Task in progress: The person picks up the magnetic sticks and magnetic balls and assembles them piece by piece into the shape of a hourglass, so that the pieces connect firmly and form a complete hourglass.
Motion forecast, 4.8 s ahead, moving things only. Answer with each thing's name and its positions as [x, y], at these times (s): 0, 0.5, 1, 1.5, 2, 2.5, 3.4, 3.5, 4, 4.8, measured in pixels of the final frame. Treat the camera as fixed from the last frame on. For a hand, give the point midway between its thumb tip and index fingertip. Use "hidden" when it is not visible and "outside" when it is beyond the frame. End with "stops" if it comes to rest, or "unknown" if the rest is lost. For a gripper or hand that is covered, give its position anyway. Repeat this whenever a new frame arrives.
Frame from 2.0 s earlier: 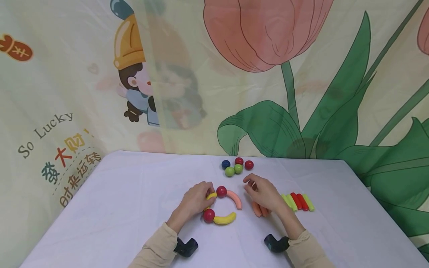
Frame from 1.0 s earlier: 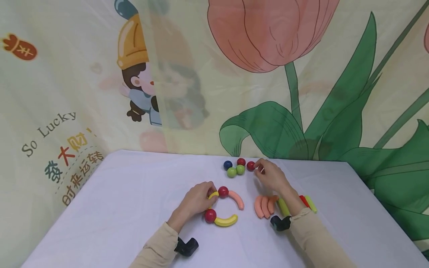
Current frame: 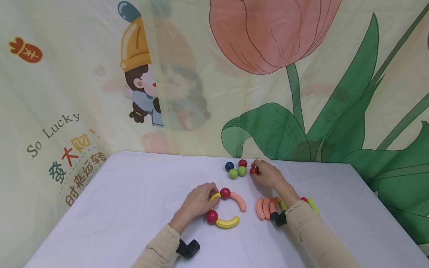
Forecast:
red magnetic ball: [254, 171] [254, 175] [251, 181] [250, 187] [249, 191] [246, 196] [241, 208] [241, 208] [240, 212] [241, 212]
left hand: [217, 198] [218, 197] [218, 195] [229, 201] [234, 221] stops
right hand: [252, 171] [251, 176] [248, 182] [247, 188] [246, 192] [243, 197] [239, 211] [238, 212] [238, 213] [238, 197]

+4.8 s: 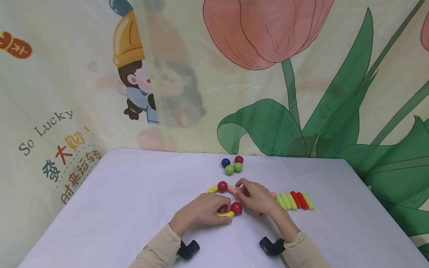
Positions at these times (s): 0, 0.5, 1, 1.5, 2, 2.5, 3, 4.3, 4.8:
left hand: [227, 219] [228, 220] [229, 219] [218, 193] stops
right hand: [234, 194] [234, 193] [233, 194] [233, 194] [235, 195] [242, 190] [255, 188] [282, 184] [291, 185]

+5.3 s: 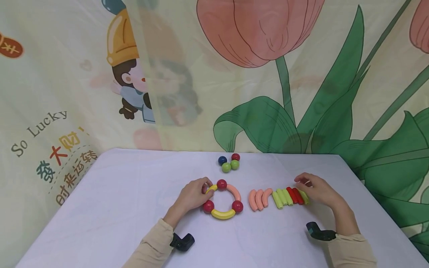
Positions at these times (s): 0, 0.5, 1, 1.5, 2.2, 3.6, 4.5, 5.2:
light green magnetic stick: [304, 197] [304, 196] [304, 195] [303, 191] [299, 187] [281, 188] [270, 188] [260, 191]
right hand: [294, 185] [299, 193] [300, 192] [299, 188] [295, 183] [279, 184] [267, 184] [258, 189]

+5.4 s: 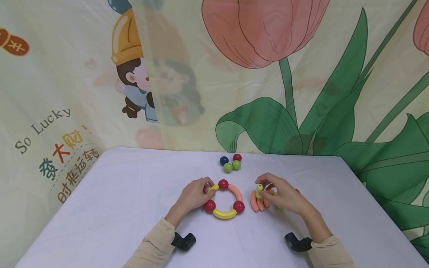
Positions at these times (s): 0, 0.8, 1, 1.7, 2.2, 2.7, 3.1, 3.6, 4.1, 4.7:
ring of curved magnetic sticks and red balls: [225, 199] [225, 199] [225, 199] [225, 199] [223, 203] [223, 205] [220, 208] stops
red magnetic ball: [239, 206] [239, 206] [239, 206] [239, 206] [239, 207] [239, 207] [237, 205] [236, 205] [229, 197] [228, 195]
light green magnetic stick: [259, 191] [249, 195] [246, 195] [241, 197] [241, 197] [241, 197] [235, 194] [234, 194] [226, 189] [225, 188]
right hand: [257, 190] [248, 194] [245, 195] [241, 197] [260, 187] [285, 184] [289, 187] [293, 193] stops

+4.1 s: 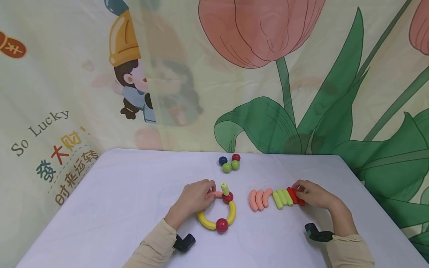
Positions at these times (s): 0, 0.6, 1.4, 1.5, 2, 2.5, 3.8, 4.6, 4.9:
red magnetic ball: [228, 197] [226, 195] [223, 193] stops
red magnetic stick: [299, 197] [298, 195] [297, 189] [297, 189] [294, 186] [290, 184] [271, 187] [261, 190] [258, 191]
right hand: [294, 193] [294, 191] [294, 185] [294, 185] [292, 181] [288, 179] [270, 184] [260, 188] [258, 189]

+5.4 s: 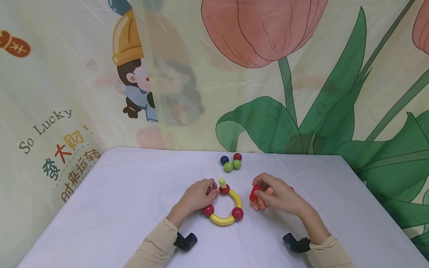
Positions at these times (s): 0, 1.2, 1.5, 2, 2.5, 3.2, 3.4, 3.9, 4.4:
ring of curved magnetic sticks and red balls: [224, 205] [224, 205] [224, 205] [224, 205] [224, 206] [225, 209] [225, 210] [226, 215] [228, 223]
red magnetic ball: [225, 190] [225, 190] [225, 190] [225, 190] [224, 190] [223, 192] [222, 193] [216, 200] [213, 211]
light green magnetic stick: [223, 183] [223, 183] [223, 183] [223, 183] [222, 183] [220, 185] [220, 185] [213, 192] [211, 203]
red magnetic stick: [254, 193] [242, 202] [241, 202] [240, 205] [240, 205] stops
right hand: [254, 191] [240, 200] [239, 201] [238, 204] [238, 204] [242, 199] [243, 199] [272, 185] [286, 190]

